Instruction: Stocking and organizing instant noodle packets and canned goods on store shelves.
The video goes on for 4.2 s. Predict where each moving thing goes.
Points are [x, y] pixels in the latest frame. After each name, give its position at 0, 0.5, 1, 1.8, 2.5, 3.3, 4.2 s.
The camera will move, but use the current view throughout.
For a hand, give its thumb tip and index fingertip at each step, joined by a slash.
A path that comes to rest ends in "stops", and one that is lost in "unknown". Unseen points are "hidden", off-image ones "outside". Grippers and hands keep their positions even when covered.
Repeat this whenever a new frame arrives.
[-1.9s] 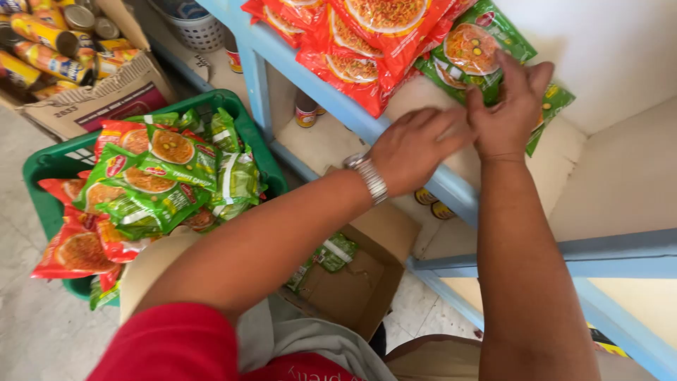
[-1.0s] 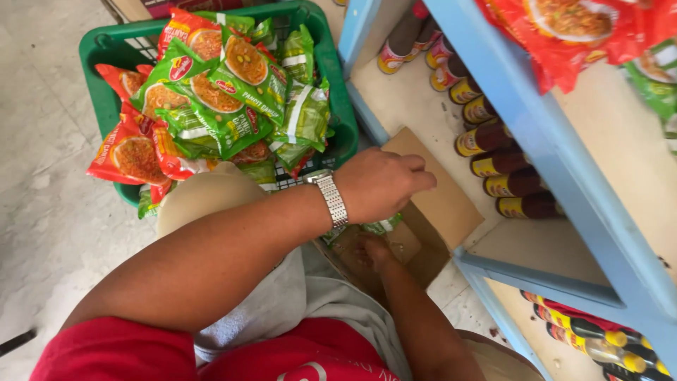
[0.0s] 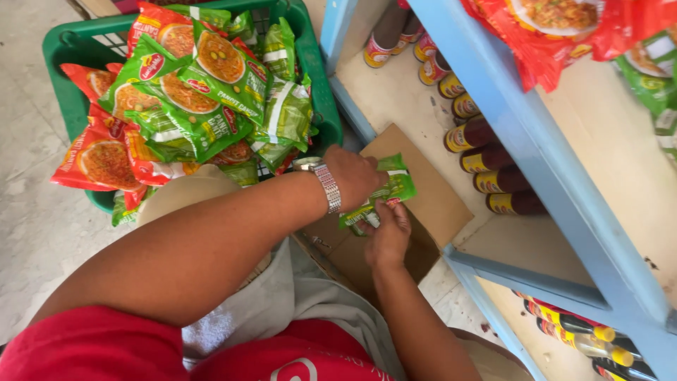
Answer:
green pancit canton noodle packet: [381, 196] [429, 190] [416, 198] [406, 214] [436, 220] [457, 219] [464, 192]
left hand: [362, 196]/[377, 182] [390, 203]/[414, 177] [394, 204]/[413, 164] [409, 175]/[402, 172] [418, 193]/[416, 179] [410, 222]/[414, 191] [409, 192]/[419, 172]
right hand: [381, 202]/[380, 196] [416, 203]/[416, 201] [425, 201]/[421, 175] [447, 200]/[439, 183] [510, 214]/[487, 183] [533, 219]/[512, 186] [440, 235]/[482, 186]

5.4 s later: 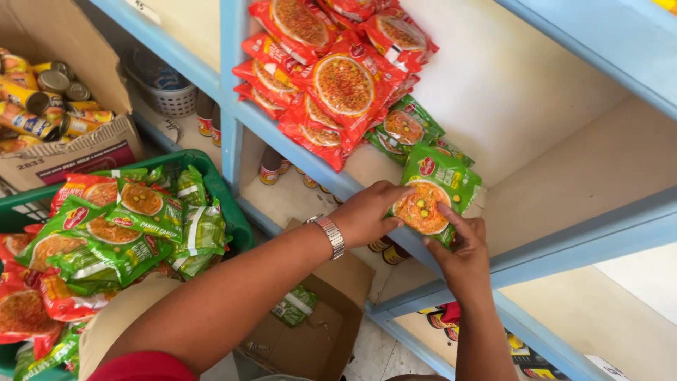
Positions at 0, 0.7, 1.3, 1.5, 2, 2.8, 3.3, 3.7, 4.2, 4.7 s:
green pancit canton noodle packet: [434, 195] [479, 164] [477, 172] [472, 170] [459, 160] [443, 159] stops
green pancit canton noodle packet: [294, 305] [294, 305] [294, 305] [294, 305] [294, 305] [312, 300] [291, 291] [267, 310] [293, 326] [233, 304]
small open brown cardboard box: [307, 312] [307, 312] [307, 312] [307, 312] [307, 312] [307, 312] [307, 312] [307, 312] [307, 312] [321, 306]
left hand: [399, 223]/[414, 186] [448, 179]/[462, 162] [452, 178]/[461, 167] [430, 193]/[447, 180] [286, 241]/[299, 230] [267, 258]/[272, 254] [279, 263]/[290, 252] [275, 300]/[298, 276] [296, 309]/[301, 305] [224, 286]/[232, 277]
right hand: [424, 242]/[441, 204] [468, 195]/[485, 176] [473, 195]/[485, 169] [474, 188]/[494, 159] [452, 180]/[466, 147] [323, 309]/[324, 314] [305, 297]/[305, 296] [292, 312]/[296, 308] [332, 323]/[339, 313] [363, 362]/[372, 345]

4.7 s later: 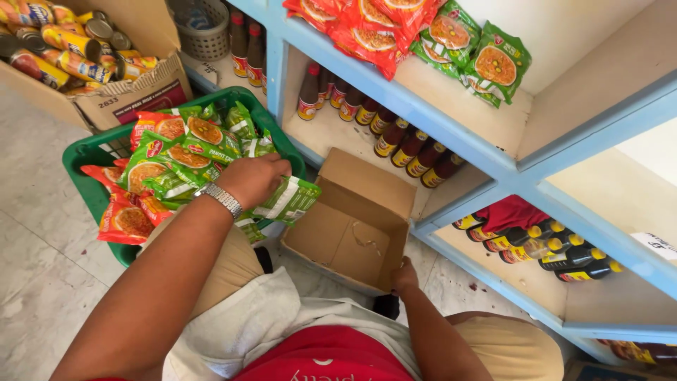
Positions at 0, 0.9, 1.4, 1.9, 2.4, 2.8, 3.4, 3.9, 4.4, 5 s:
green pancit canton noodle packet: [286, 199] [303, 193] [312, 191] [315, 202] [342, 187] [382, 145] [416, 104] [496, 96] [469, 130] [446, 133]
small open brown cardboard box: [351, 228] outside outside hidden hidden hidden hidden hidden hidden hidden
right hand: [393, 269]/[400, 257] outside unknown

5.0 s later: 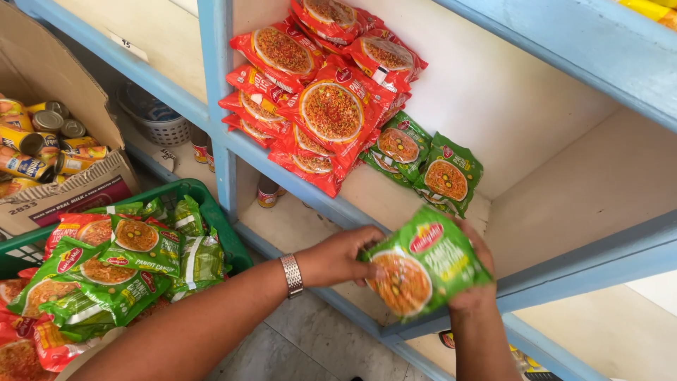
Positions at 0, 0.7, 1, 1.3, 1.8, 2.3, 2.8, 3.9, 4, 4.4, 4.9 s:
green pancit canton noodle packet: [423, 267] [406, 221] [397, 210] [400, 212] [516, 168] [520, 178] [511, 187] [519, 218] stops
green pancit canton noodle packet: [199, 262] [199, 262] [199, 262] [199, 262] [199, 262] [199, 262] [199, 262] [199, 262] [199, 262] [218, 257] [220, 264]
left hand: [384, 275]/[385, 254] [375, 240]/[366, 220] [369, 227]/[362, 199] [374, 224]/[371, 190] [406, 239]/[422, 212] [391, 255]/[408, 246] [381, 248]/[397, 246] [219, 282]/[232, 268] [192, 284]/[203, 270] [213, 289]/[231, 269] [206, 273]/[221, 258]
right hand: [462, 225]/[445, 219] [426, 226]/[452, 200] [383, 254]/[415, 211] [403, 247]/[422, 211] [502, 197]/[519, 158] [518, 178]/[523, 160] [498, 180]/[514, 168] [378, 274]/[373, 268] [360, 288]/[352, 279] [300, 320]/[292, 305] [298, 362]/[292, 345]

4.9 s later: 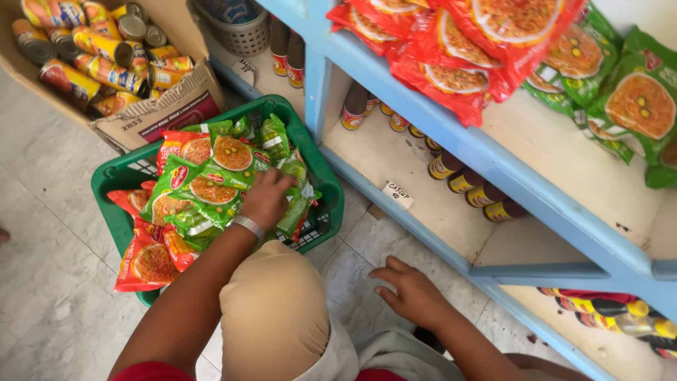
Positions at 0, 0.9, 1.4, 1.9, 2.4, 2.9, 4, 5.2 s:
green pancit canton noodle packet: [295, 190] [386, 237] [418, 220] [419, 225] [428, 227] [441, 235] [487, 291] [471, 241]
left hand: [282, 199]/[296, 185] [313, 213]/[318, 196] [355, 186]/[351, 184] [366, 188]/[357, 186] [374, 187]/[370, 183] [382, 193]/[378, 184] [415, 278]/[420, 248] [414, 229]/[423, 200]
right hand: [377, 294]/[371, 278] [388, 233]/[370, 206] [421, 220]/[418, 201] [440, 211]/[418, 200] [460, 205]/[437, 202] [468, 200]/[446, 206] [448, 254]/[446, 253] [491, 215]/[490, 220]

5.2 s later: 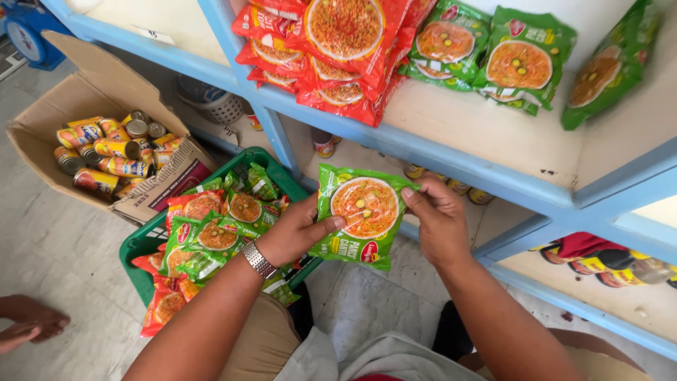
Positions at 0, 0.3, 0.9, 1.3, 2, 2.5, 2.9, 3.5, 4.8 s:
green pancit canton noodle packet: [360, 216] [347, 202] [427, 104] [446, 25] [443, 23] [443, 18] [443, 17] [449, 13] outside
left hand: [342, 222]/[349, 195] [331, 210]/[338, 184] [339, 196]/[346, 164] [337, 228]/[349, 205] [422, 146]/[440, 113] [422, 110]/[433, 53] [421, 102]/[424, 46] [421, 130]/[444, 97] [281, 235]/[284, 230]
right hand: [407, 192]/[408, 198] [363, 234]/[385, 186] [432, 160]/[450, 121] [452, 48]/[471, 17] [453, 38]/[463, 16] [448, 35]/[458, 15] [449, 48]/[459, 18] [469, 45]/[472, 17] [419, 131]/[416, 129]

